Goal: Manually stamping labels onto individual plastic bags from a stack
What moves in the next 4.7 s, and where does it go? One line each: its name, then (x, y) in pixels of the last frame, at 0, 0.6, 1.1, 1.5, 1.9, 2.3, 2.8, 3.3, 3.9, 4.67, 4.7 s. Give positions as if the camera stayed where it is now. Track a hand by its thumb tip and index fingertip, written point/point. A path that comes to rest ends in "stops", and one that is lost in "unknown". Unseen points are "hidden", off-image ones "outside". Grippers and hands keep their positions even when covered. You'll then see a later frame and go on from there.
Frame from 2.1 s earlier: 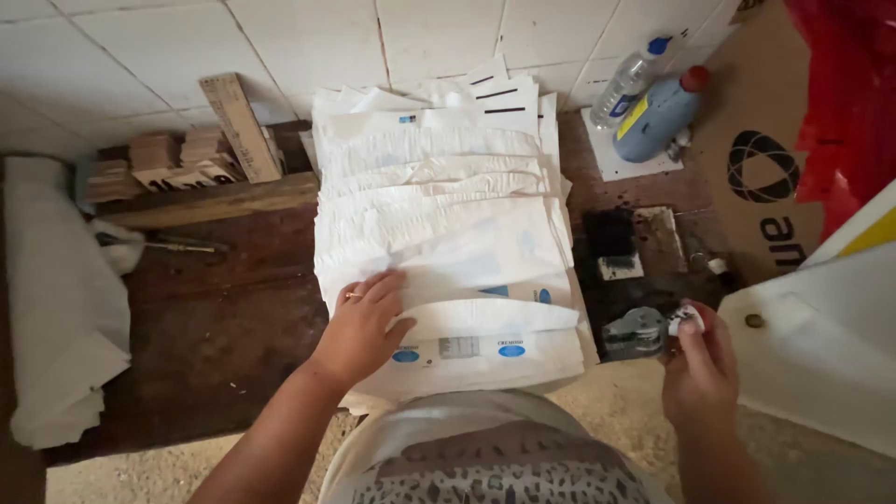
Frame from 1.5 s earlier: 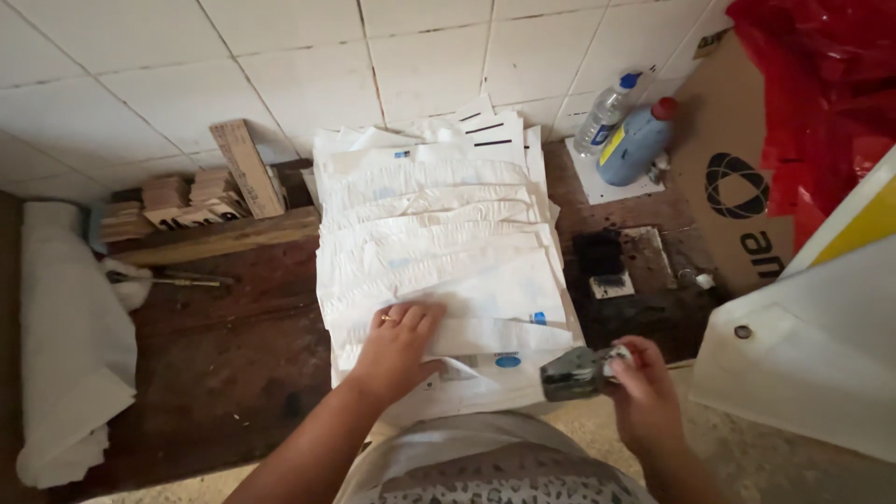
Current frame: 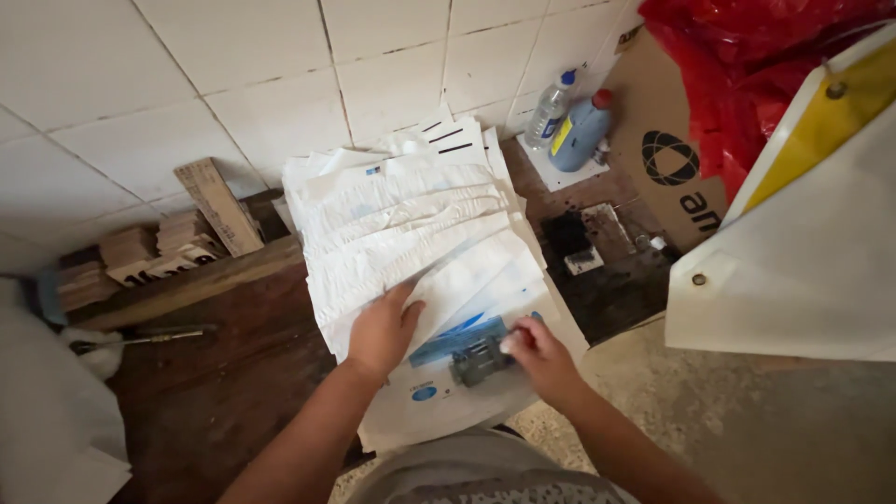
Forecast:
bunch of white plastic bags with blue logos: (427, 280) (435, 279) (440, 277) (436, 276) (437, 274) (436, 277) (436, 274) stops
left hand: (423, 306)/(418, 287) (465, 283)/(459, 269) (478, 270)/(483, 246) (478, 265)/(483, 242) (470, 274)/(469, 265) (464, 281)/(471, 272) (464, 265)/(471, 250) (461, 254)/(473, 210) (466, 253)/(465, 255) stops
right hand: (505, 346)/(509, 328) (558, 290)/(569, 282) (515, 263)/(519, 263) (519, 265)/(525, 268) (509, 247)/(510, 245) (502, 242)/(499, 228) (511, 245)/(514, 236) (505, 261)/(508, 254) (504, 238)/(504, 233) (511, 237)/(513, 235) (513, 239)/(515, 237)

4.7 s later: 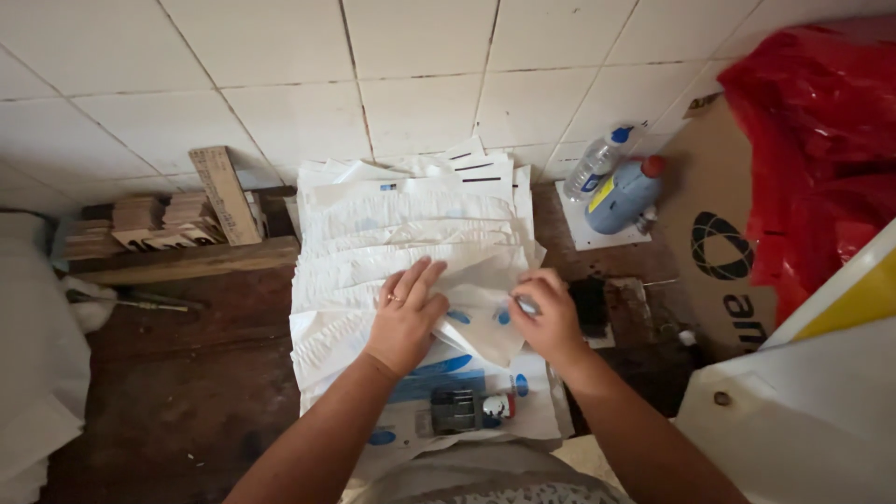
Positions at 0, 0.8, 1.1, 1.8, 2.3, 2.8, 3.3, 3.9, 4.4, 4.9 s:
left hand: (441, 302)/(442, 305) (431, 307)/(455, 268) (442, 308)/(441, 307) (439, 310)/(447, 296) (440, 314)/(438, 321) (434, 339)/(440, 326) (437, 321)/(450, 309) (442, 326)/(445, 325) (448, 318)/(449, 318) (442, 327)/(463, 306)
right hand: (510, 296)/(512, 295) (510, 299)/(509, 289) (505, 284)/(509, 281) (499, 308)/(504, 313) (503, 318)/(504, 308) (505, 291)/(506, 286) (494, 293)/(498, 273) (508, 299)/(514, 282) (527, 304)/(504, 289) (499, 299)/(514, 266)

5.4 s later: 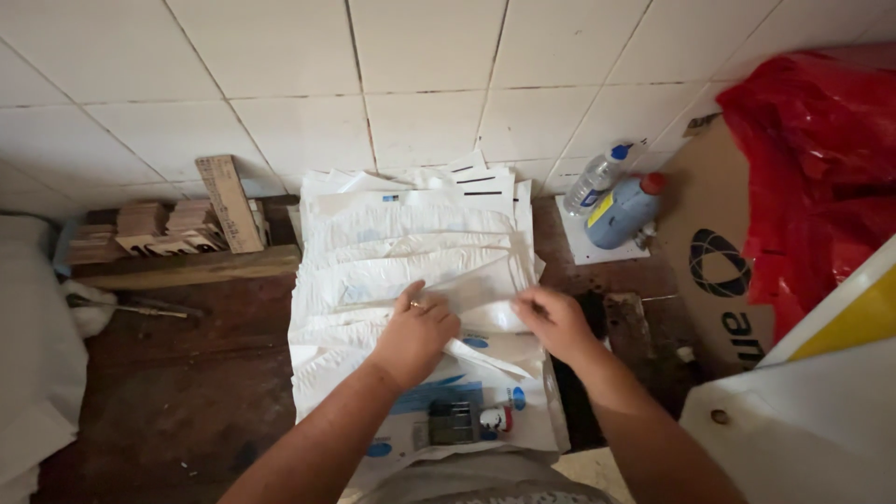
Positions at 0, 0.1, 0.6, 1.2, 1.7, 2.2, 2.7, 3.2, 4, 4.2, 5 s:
left hand: (448, 336)/(448, 332) (450, 336)/(450, 335) (432, 340)/(457, 271) (425, 342)/(451, 269) (420, 339)/(431, 321) (433, 337)/(455, 316) (424, 353)/(440, 328) (426, 355)/(444, 322) (430, 346)/(445, 327) (431, 367)/(452, 329) (434, 355)/(460, 322)
right hand: (512, 309)/(511, 301) (498, 295)/(505, 265) (493, 333)/(493, 320) (483, 337)/(494, 328) (493, 292)/(498, 287) (492, 291)/(492, 283) (489, 301)/(496, 277) (496, 302)/(488, 293) (500, 310)/(503, 282) (503, 304)/(503, 301) (496, 284)/(497, 274)

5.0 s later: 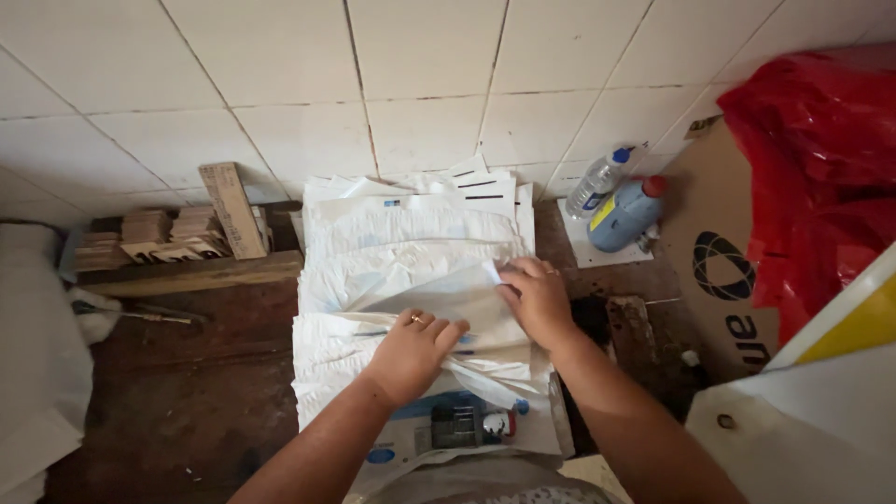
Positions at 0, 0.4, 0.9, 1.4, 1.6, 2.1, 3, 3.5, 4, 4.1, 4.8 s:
left hand: (436, 361)/(462, 328) (428, 351)/(456, 293) (428, 355)/(445, 333) (431, 362)/(444, 336) (428, 359)/(453, 312) (436, 353)/(447, 343) (448, 350)/(460, 342) (439, 363)/(454, 345) (441, 354)/(457, 328) (438, 359)/(451, 338) (435, 354)/(454, 337)
right hand: (498, 290)/(499, 279) (504, 331)/(516, 338) (510, 286)/(510, 280) (502, 291)/(509, 268) (499, 294)/(502, 289) (517, 299)/(525, 298) (517, 311)/(511, 300) (505, 288)/(508, 270) (503, 289)/(507, 265) (503, 285)/(503, 282) (504, 299)/(507, 297)

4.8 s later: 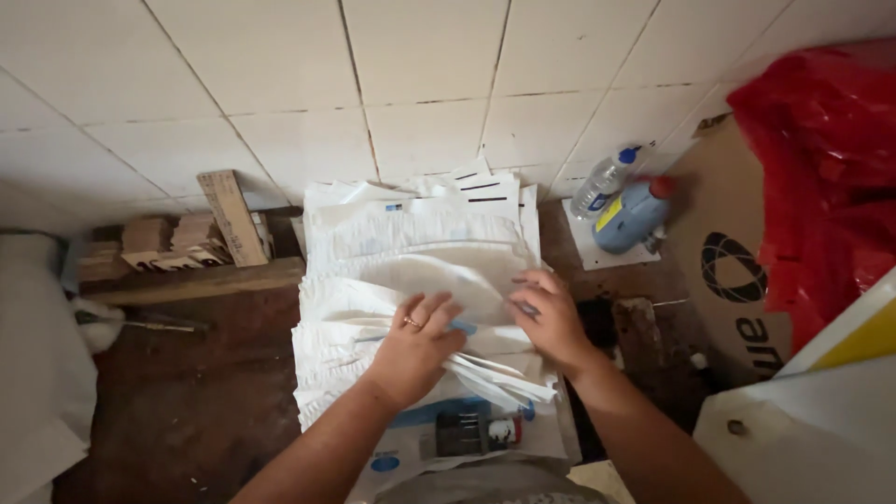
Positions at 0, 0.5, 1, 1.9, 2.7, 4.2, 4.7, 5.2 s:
left hand: (438, 360)/(458, 343) (438, 359)/(471, 304) (441, 356)/(454, 337) (442, 360)/(458, 330) (439, 361)/(466, 328) (449, 360)/(460, 339) (450, 348)/(468, 297) (456, 349)/(456, 342)
right hand: (508, 303)/(511, 301) (509, 295)/(511, 290) (509, 293)/(511, 288) (504, 301)/(504, 282) (501, 295)/(502, 289) (501, 293)/(504, 271) (517, 310)/(520, 312) (503, 296)/(506, 297)

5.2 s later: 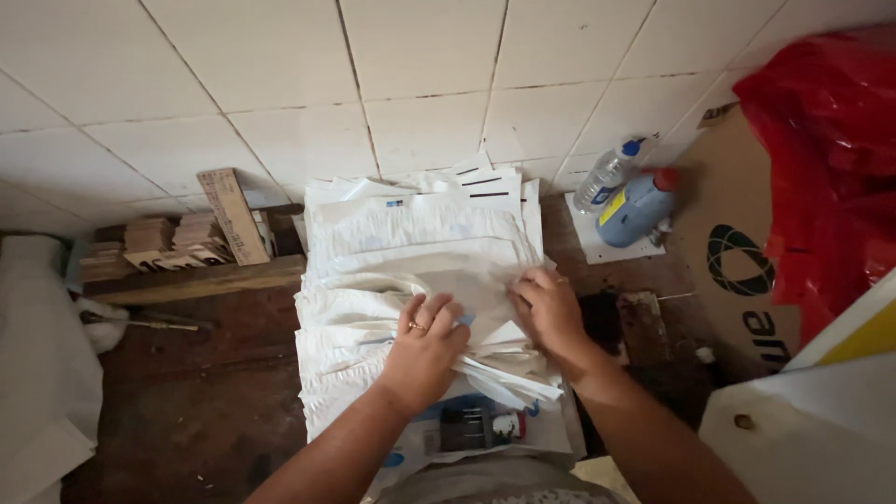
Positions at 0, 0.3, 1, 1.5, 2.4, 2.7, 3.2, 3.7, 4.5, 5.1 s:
left hand: (460, 346)/(459, 339) (462, 343)/(458, 336) (459, 354)/(475, 339) (446, 356)/(478, 301) (456, 357)/(465, 345) (448, 358)/(474, 327) (457, 358)/(462, 349) (459, 360)/(465, 354) (459, 361)/(485, 327) (462, 361)/(466, 353)
right hand: (506, 292)/(509, 293) (510, 335)/(510, 328) (500, 361)/(502, 352) (506, 304)/(504, 297) (501, 311)/(500, 309) (501, 298)/(504, 293) (503, 303)/(506, 295) (512, 283)/(513, 264) (500, 251)/(496, 246) (496, 265)/(498, 255)

